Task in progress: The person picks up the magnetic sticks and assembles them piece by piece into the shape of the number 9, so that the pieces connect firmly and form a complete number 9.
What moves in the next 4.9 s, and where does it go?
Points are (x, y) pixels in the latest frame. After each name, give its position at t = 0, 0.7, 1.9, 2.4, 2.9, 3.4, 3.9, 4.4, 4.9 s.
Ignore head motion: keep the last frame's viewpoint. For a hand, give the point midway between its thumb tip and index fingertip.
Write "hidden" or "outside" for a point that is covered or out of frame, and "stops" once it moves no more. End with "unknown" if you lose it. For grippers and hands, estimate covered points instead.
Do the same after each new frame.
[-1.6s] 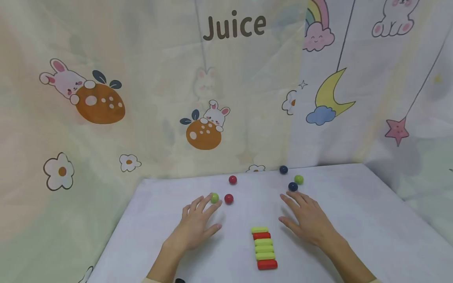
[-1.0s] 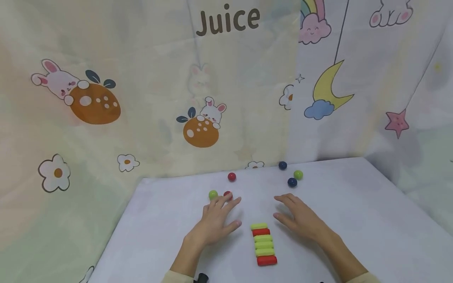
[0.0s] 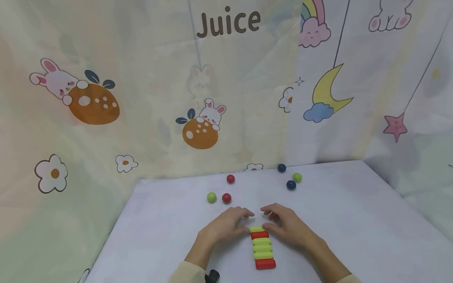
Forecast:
yellow-green magnetic stick: (258, 230) (257, 223) (253, 209) stops
left hand: (253, 226) (253, 224) (252, 211) stops
right hand: (264, 220) (261, 224) (260, 209) (261, 208) (260, 208) (262, 209) (276, 196) (285, 190) (290, 194)

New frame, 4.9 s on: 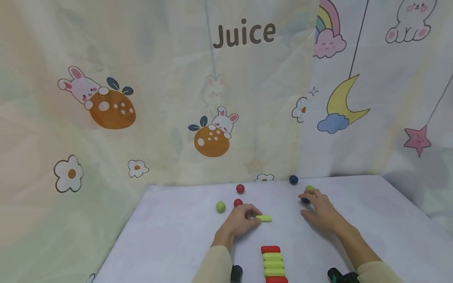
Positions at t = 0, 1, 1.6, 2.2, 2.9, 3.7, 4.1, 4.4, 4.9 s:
dark blue magnetic ball: (305, 200) (287, 214) (277, 216) stops
left hand: (262, 220) (262, 219) (262, 218) (263, 218) (254, 211) (243, 207) (241, 207) (240, 207) (244, 210)
right hand: (303, 206) (286, 217) (275, 219) stops

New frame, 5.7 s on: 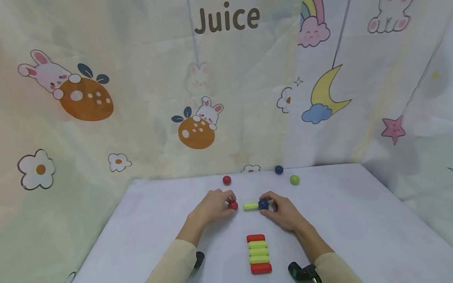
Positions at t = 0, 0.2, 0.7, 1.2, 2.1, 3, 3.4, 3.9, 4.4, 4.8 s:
red magnetic stick: (256, 238) (256, 238) (256, 238) (256, 238) (256, 238) (256, 238) (256, 238) (259, 238) (260, 234) (255, 227)
left hand: (236, 209) (238, 209) (242, 209) (242, 209) (248, 215) (259, 232) (261, 237) (261, 240) (263, 237) (257, 230)

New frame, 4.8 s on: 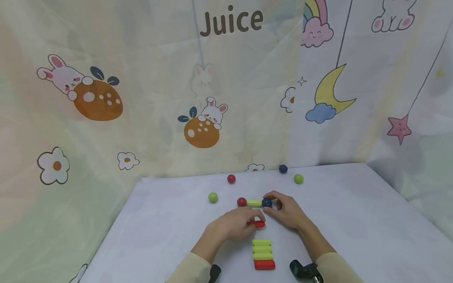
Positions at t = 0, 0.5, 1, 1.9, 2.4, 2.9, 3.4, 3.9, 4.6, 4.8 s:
red magnetic stick: (258, 224) (251, 216) (241, 212) (241, 210) (243, 210) (243, 211) (243, 215) stops
left hand: (260, 227) (253, 219) (242, 216) (241, 217) (245, 218) (244, 219) (241, 204) (237, 187) (236, 182) (237, 182)

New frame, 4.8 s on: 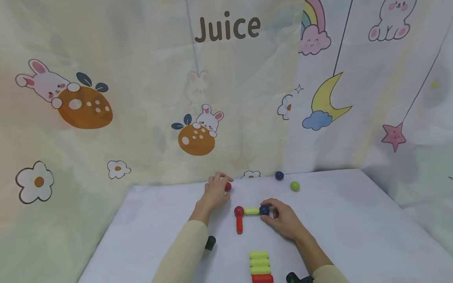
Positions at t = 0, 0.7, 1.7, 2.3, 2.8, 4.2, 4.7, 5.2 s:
red magnetic ball: (227, 186) (226, 187) (230, 191) (221, 198) (220, 210) (228, 236) (233, 234) (236, 233)
left hand: (233, 189) (227, 191) (233, 193) (227, 200) (225, 212) (231, 239) (236, 235) (238, 233)
right hand: (263, 213) (263, 213) (263, 212) (260, 209) (259, 203) (240, 222) stops

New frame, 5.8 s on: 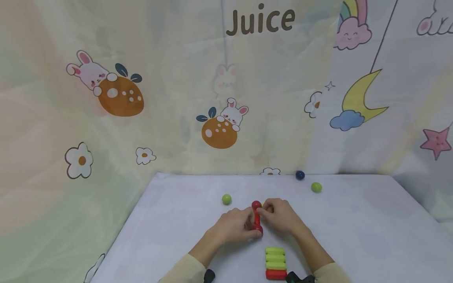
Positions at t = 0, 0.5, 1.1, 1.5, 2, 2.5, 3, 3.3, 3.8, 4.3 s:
left hand: (258, 232) (257, 229) (258, 228) (262, 222) stops
right hand: (262, 214) (279, 207) (280, 208) (281, 208) (281, 207) (281, 204) (280, 217) (277, 225) (275, 246) (277, 250)

